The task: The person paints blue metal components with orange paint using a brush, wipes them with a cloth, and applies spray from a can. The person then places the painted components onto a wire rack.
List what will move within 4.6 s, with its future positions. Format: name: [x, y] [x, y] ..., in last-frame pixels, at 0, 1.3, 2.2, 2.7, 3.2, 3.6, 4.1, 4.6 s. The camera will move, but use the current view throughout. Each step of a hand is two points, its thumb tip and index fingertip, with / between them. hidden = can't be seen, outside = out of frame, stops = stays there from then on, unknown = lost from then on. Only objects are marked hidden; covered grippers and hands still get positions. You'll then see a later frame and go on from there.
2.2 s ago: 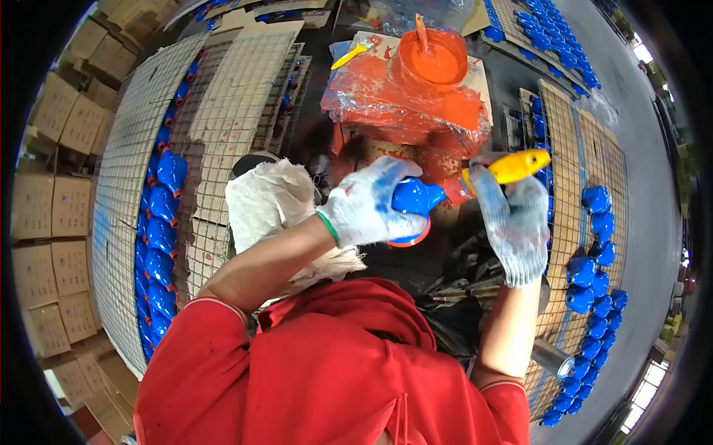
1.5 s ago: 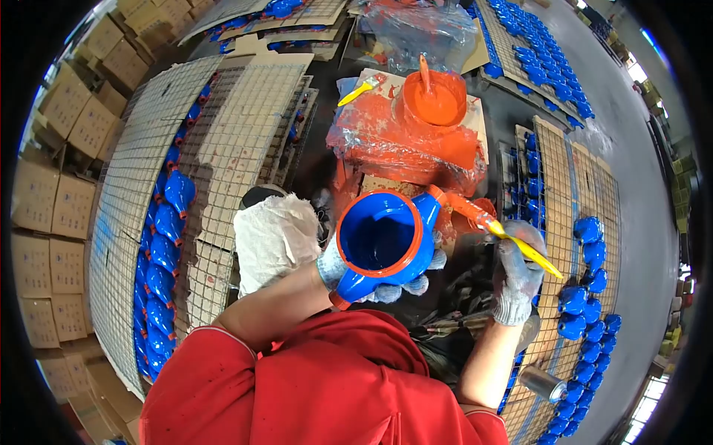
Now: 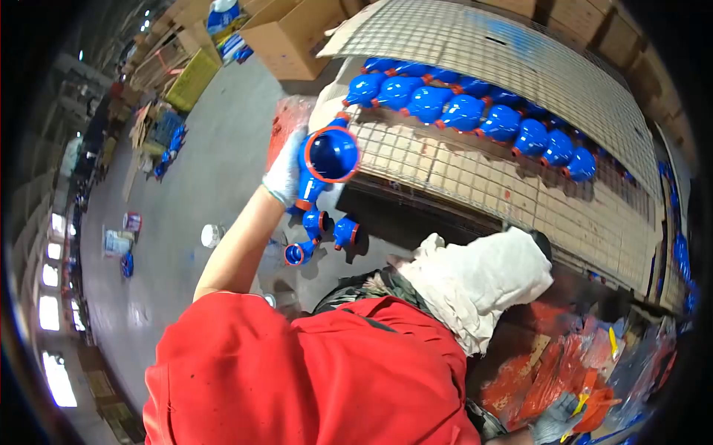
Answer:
blue metal housing with orange rims: [326, 161] [273, 166] [280, 172] hidden hidden hidden hidden hidden
yellow-handled paintbrush: [577, 412] hidden hidden outside outside outside outside outside
left hand: [303, 126]/[341, 135] [260, 165]/[271, 170] [282, 175]/[280, 183] [301, 148]/[291, 142] [480, 202]/[484, 194] [484, 248]/[483, 249] [546, 287]/[545, 287] [560, 259]/[563, 261]
right hand: [578, 404]/[584, 403] [639, 340]/[653, 327] [653, 283]/[666, 270] outside/[607, 440] outside outside outside outside

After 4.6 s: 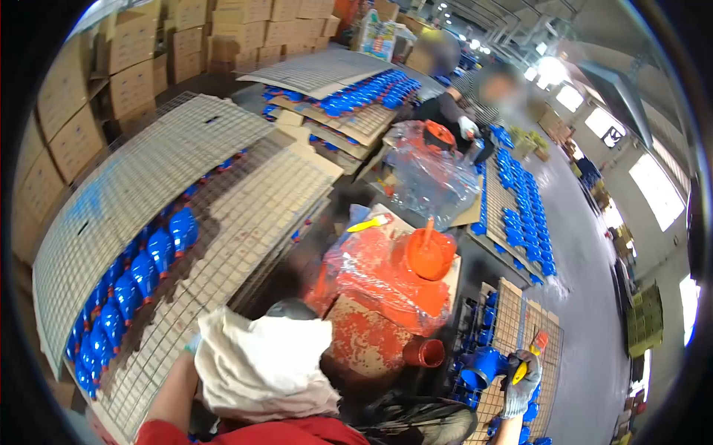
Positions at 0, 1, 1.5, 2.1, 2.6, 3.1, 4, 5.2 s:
blue metal housing with bare rims: [485, 367] [414, 332] [414, 332] [414, 332] [410, 342] [406, 353] [450, 385] [427, 293]
yellow-handled paintbrush: [528, 359] [518, 369] [497, 372] [510, 382] [511, 377] [495, 372] [502, 365] [491, 384]
left hand: [236, 306]/[242, 298] [259, 343]/[260, 337] [223, 257]/[214, 228] [409, 340]/[397, 329] [406, 334]/[400, 330] [393, 348]/[391, 355] [422, 352]/[430, 379] [403, 277]/[415, 304]
right hand: [513, 359]/[518, 359] [501, 368]/[505, 364] [485, 367]/[491, 362] [508, 368]/[514, 368] [504, 366]/[509, 366] [494, 363]/[499, 359] [508, 371]/[513, 358] [493, 395]/[508, 382]

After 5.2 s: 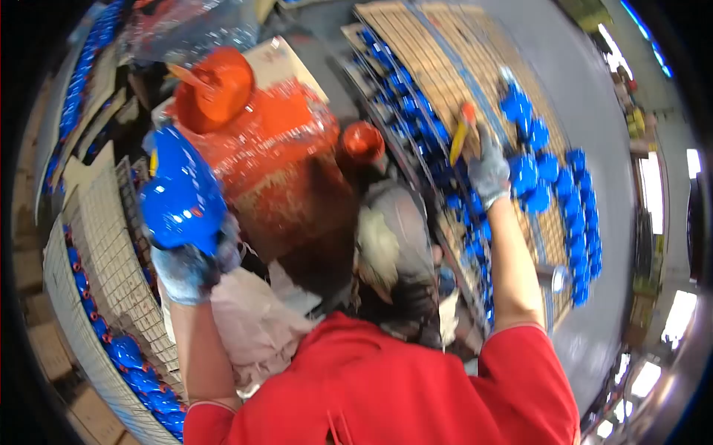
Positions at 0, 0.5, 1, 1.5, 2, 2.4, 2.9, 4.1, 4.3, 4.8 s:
blue metal housing with bare rims: [180, 198] [224, 218] [348, 285] [458, 248] [431, 233] [442, 251] [452, 296] [462, 315] [444, 301] [442, 289]
pink paint-stained rag: hidden [417, 251] [417, 251] [417, 251] [418, 239] [461, 266] [473, 305] [484, 324] [478, 327] [470, 317]
left hand: [150, 218]/[214, 197] [203, 235]/[242, 204] [316, 310]/[339, 242] [420, 248]/[439, 253] [389, 246]/[428, 249] [402, 256]/[440, 259] [413, 300]/[441, 294] [425, 310]/[454, 308] [409, 296]/[443, 300] [405, 288]/[431, 281]
right hand: [475, 152]/[481, 123] [445, 322]/[447, 319] [447, 301]/[461, 298] [427, 316]/[432, 312] [414, 253]/[416, 243] [490, 278]/[487, 280] [473, 325]/[485, 305] [501, 322]/[504, 314] [490, 332]/[490, 329] [476, 327]/[471, 323]

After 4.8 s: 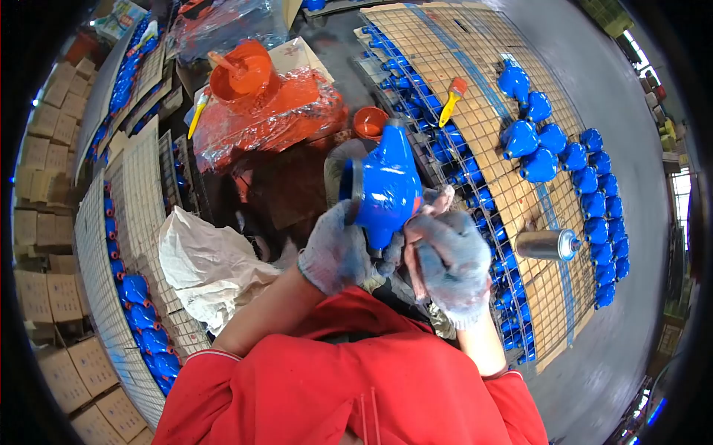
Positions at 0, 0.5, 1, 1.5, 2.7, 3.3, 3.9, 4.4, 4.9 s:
blue metal housing with bare rims: [384, 189] [362, 172] [382, 162] [383, 160] [372, 160] [395, 162] [429, 195] [418, 187] [425, 192]
pink paint-stained rag: [426, 234] [427, 216] [434, 220] [434, 220] [434, 220] [434, 220] hidden hidden hidden
cream wiping rag: [441, 322] [441, 322] [436, 316] [426, 331] [434, 297] [445, 290] [477, 260] [447, 242] [459, 245]
left hand: [355, 194]/[391, 201] [337, 181]/[383, 198] [365, 162]/[395, 185] [362, 160]/[402, 185] [356, 156]/[396, 177] [372, 160]/[407, 186] [400, 195]/[439, 214] [388, 190]/[426, 209] [400, 191]/[440, 212]
right hand: [430, 242]/[416, 226] [423, 229]/[429, 213] [452, 300]/[458, 298] [415, 310]/[419, 308] [438, 267]/[439, 265] [452, 265]/[452, 260] [490, 260]/[490, 239] [450, 245]/[456, 230] [467, 230]/[471, 199]

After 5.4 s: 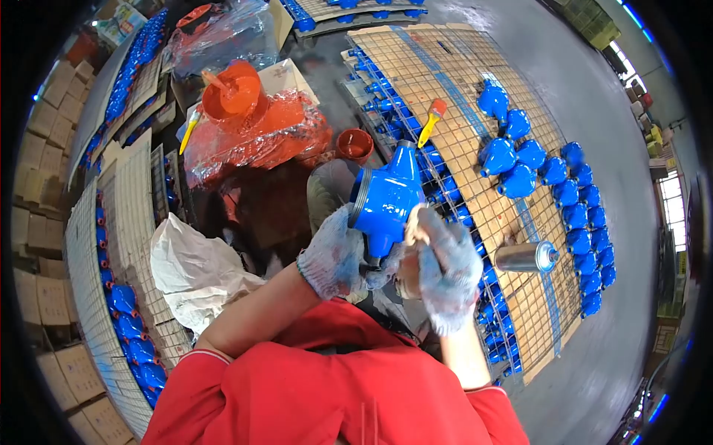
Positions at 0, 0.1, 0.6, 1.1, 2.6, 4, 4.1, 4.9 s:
blue metal housing with bare rims: [388, 201] [388, 204] [380, 196] [382, 208] [357, 220] [299, 218] [291, 230] [240, 225]
cream wiping rag: [412, 251] [416, 252] [433, 258] [417, 240] [377, 227] [248, 268] [240, 236] [468, 337]
left hand: [361, 206]/[399, 217] [357, 205]/[398, 220] [354, 192]/[397, 216] [365, 203]/[397, 233] [334, 214]/[377, 238] [263, 224]/[311, 232] [260, 230]/[306, 241] [219, 212]/[271, 253]
right hand: [429, 241]/[425, 213] [430, 236]/[425, 205] [462, 222]/[455, 205] [427, 190]/[429, 179] [391, 220]/[384, 213] [252, 267]/[244, 246] [242, 236]/[238, 221] [561, 314]/[560, 302]

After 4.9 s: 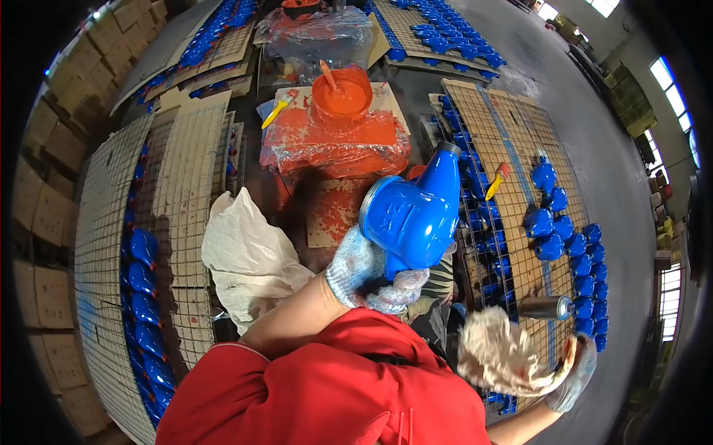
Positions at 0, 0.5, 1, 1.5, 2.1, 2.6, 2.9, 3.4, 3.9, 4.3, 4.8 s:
blue metal housing with bare rims: [412, 217] [373, 191] [318, 167] [311, 166] [265, 156] [216, 140] [238, 134] [286, 129] [314, 147] [278, 147] [294, 132]
yellow-handled paintbrush: [497, 181] [497, 181] [497, 181] [497, 181] [497, 181] [497, 181] [497, 181] [499, 187] [500, 155] [415, 107] [361, 105]
left hand: [380, 199]/[445, 246] [352, 222]/[378, 201] [285, 143]/[345, 145] [266, 153]/[321, 142] [220, 142]/[280, 129] [196, 134]/[240, 108] [217, 129]/[256, 109] [262, 114]/[302, 107] [279, 128]/[315, 120] [240, 135]/[282, 119] [278, 116]/[306, 110]
right hand: [580, 341]/[578, 334] [530, 302]/[532, 293] [484, 272]/[485, 259] [342, 243]/[342, 234] [389, 261]/[398, 254] [378, 231]/[384, 226] [459, 184]/[456, 164] [497, 187]/[493, 184] [493, 150]/[496, 150] [412, 97]/[413, 98] [358, 100]/[352, 96]

